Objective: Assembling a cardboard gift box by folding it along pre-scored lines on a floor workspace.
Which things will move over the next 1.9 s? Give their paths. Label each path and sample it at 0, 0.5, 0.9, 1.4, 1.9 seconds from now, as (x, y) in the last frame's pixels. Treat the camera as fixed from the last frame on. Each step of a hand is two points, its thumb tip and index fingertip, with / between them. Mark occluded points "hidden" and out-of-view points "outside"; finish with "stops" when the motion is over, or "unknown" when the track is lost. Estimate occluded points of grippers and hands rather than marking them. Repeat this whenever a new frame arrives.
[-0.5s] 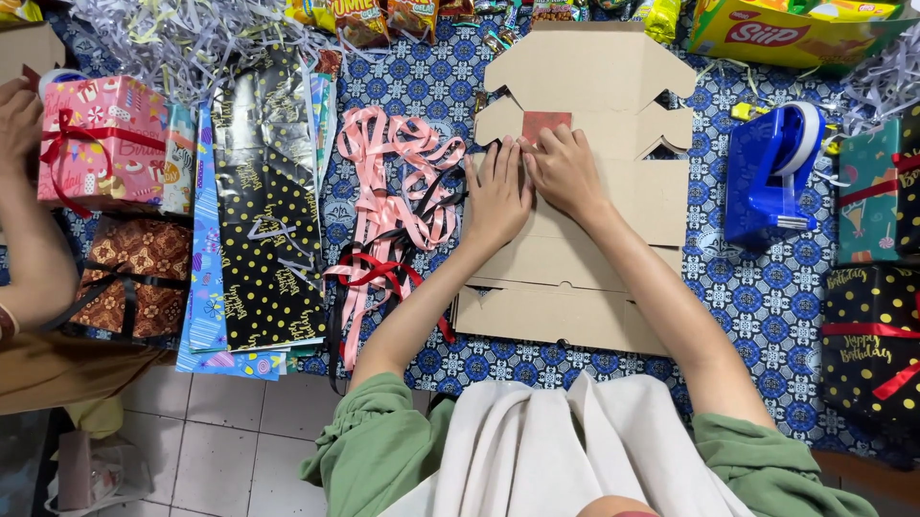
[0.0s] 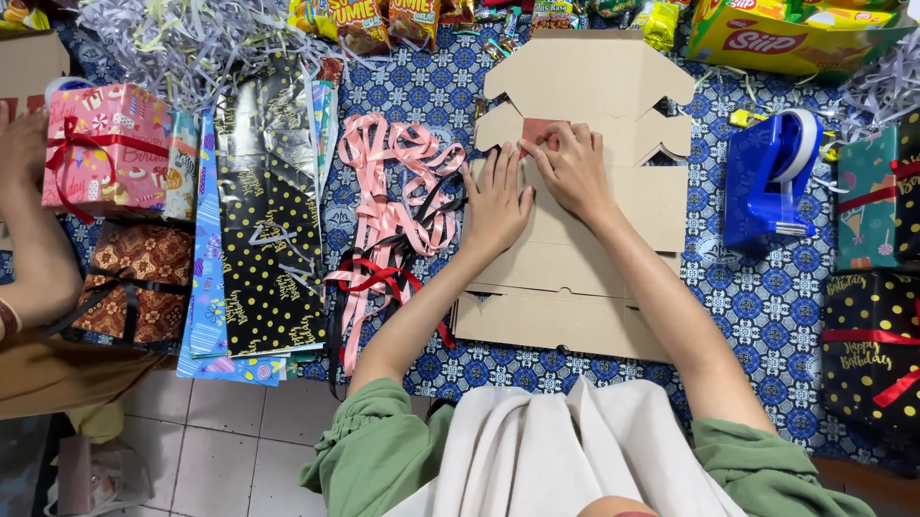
right hand: (535, 152)/(525, 149) (537, 124)/(530, 120) (575, 115)/(560, 132) (567, 127)/(562, 122) (659, 135)/(671, 118)

